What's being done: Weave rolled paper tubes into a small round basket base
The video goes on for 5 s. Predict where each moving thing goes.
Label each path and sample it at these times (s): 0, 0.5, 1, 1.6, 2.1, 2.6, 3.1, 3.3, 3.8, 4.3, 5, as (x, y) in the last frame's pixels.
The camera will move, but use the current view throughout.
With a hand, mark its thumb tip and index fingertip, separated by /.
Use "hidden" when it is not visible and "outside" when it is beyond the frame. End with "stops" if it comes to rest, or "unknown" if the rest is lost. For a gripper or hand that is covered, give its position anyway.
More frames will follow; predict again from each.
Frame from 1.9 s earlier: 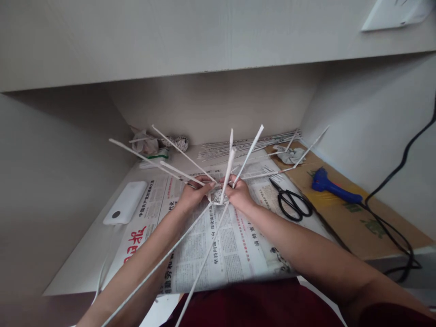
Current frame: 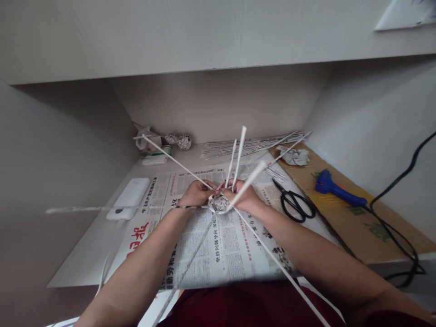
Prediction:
woven paper-tube basket base with long spokes: (220, 202) (224, 200) (224, 201) (220, 194) (218, 195) (219, 195) (218, 193) (218, 190) (219, 192) (221, 195) (220, 196)
left hand: (223, 193)/(217, 191) (225, 194)/(220, 190) (224, 193)/(221, 190) (221, 186)/(218, 181) (216, 186)/(219, 184) (219, 187)/(215, 184) (216, 183)/(215, 179) (217, 182)/(217, 179) (218, 183)/(215, 180) (222, 189)/(220, 182) (224, 188)/(219, 186)
right hand: (222, 191)/(221, 189) (229, 178)/(232, 174) (244, 159)/(240, 170) (226, 177)/(230, 176) (221, 189)/(218, 180) (227, 183)/(221, 178) (228, 186)/(220, 183) (229, 180)/(224, 178) (225, 181)/(226, 181) (224, 183)/(224, 184) (223, 187)/(223, 187)

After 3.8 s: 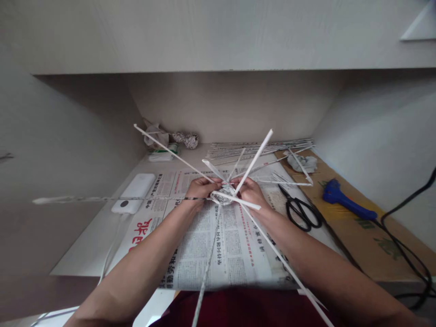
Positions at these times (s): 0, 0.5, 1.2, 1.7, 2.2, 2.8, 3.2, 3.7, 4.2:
woven paper-tube basket base with long spokes: (224, 193) (226, 197) (225, 198) (224, 200) (224, 203) (224, 200) (220, 200) (219, 200) (215, 183)
left hand: (224, 184)/(221, 181) (228, 191)/(225, 183) (229, 190)/(224, 187) (227, 187)/(221, 189) (229, 191)/(220, 189) (226, 188)/(219, 188) (224, 190)/(221, 189) (223, 192)/(220, 189) (213, 174)/(209, 176)
right hand: (231, 183)/(231, 183) (230, 185)/(230, 186) (229, 189)/(229, 188) (229, 189)/(229, 189) (229, 189)/(228, 190) (227, 190)/(226, 191) (226, 191)/(226, 187) (228, 188)/(227, 190) (223, 196)/(220, 183)

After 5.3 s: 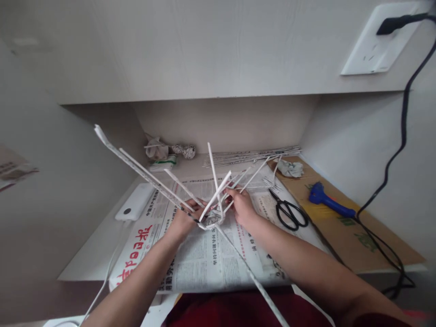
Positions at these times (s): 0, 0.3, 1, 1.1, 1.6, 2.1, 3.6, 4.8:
woven paper-tube basket base with long spokes: (213, 216) (206, 234) (217, 196) (221, 193) (222, 201) (220, 203) stops
left hand: (213, 210)/(209, 208) (207, 222)/(204, 220) (215, 190)/(214, 187) (220, 189)/(219, 187) (222, 195)/(221, 191) (221, 193)/(218, 194) (223, 195)/(221, 193) (222, 197)/(220, 193)
right hand: (226, 189)/(226, 185) (228, 185)/(228, 183) (231, 182)/(227, 174) (229, 184)/(226, 181) (224, 189)/(226, 187) (221, 192)/(221, 188) (223, 194)/(224, 192) (222, 194)/(224, 193)

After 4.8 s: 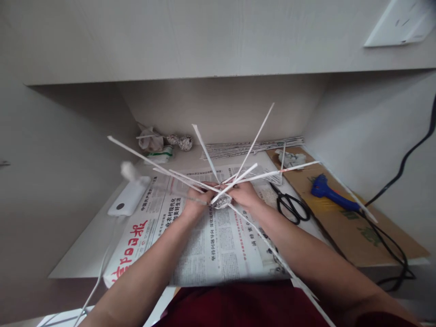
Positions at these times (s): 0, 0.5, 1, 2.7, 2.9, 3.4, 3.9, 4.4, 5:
woven paper-tube basket base with long spokes: (220, 200) (223, 197) (221, 205) (209, 195) (208, 195) (206, 197) (206, 198) (209, 202) (209, 195)
left hand: (220, 190)/(219, 186) (217, 195)/(219, 183) (220, 200)/(221, 192) (209, 187)/(207, 187) (208, 187)/(207, 187) (210, 190)/(208, 189) (211, 193)/(209, 190) (211, 195)/(210, 194) (210, 188)/(209, 186)
right hand: (220, 187)/(222, 187) (221, 187)/(223, 185) (218, 196)/(220, 193) (247, 154)/(248, 158) (228, 172)/(231, 178) (222, 174)/(226, 179) (233, 171)/(236, 171) (246, 157)/(247, 162) (217, 181)/(218, 184)

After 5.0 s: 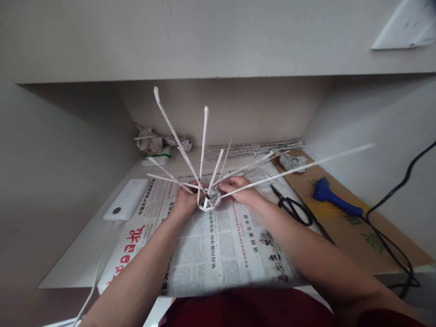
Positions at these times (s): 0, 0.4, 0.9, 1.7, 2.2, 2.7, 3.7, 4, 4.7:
woven paper-tube basket base with long spokes: (209, 199) (212, 202) (213, 201) (215, 204) (214, 204) (214, 207) (219, 201) (219, 204) (215, 210)
right hand: (217, 184)/(219, 188) (212, 188)/(216, 193) (218, 191)/(219, 191) (219, 189)/(223, 192) (220, 191)/(222, 191) (216, 193)/(219, 191) (223, 190)/(226, 190) (221, 194)/(225, 193) (217, 196)/(220, 194)

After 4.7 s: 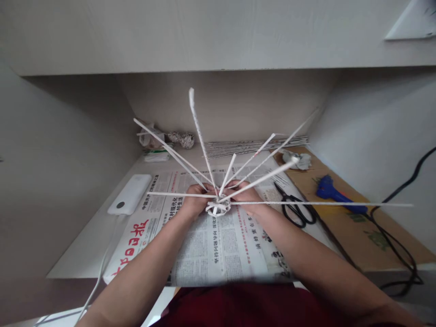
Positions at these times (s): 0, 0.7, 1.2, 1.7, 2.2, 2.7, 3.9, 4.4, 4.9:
woven paper-tube basket base with long spokes: (218, 206) (217, 206) (214, 208) (216, 208) (220, 201) (217, 195) (219, 202) stops
left hand: (223, 195)/(217, 193) (223, 193)/(218, 189) (219, 191)/(214, 192) (218, 193)/(213, 194) (220, 190)/(218, 189) (218, 185)/(216, 184) stops
right hand: (220, 192)/(223, 190) (221, 192)/(224, 191) (219, 197)/(225, 198) (221, 200)/(220, 197) (232, 178)/(236, 178) (226, 184)/(229, 175) (221, 188)/(222, 188) (223, 188)/(226, 189) (221, 188)/(223, 185)

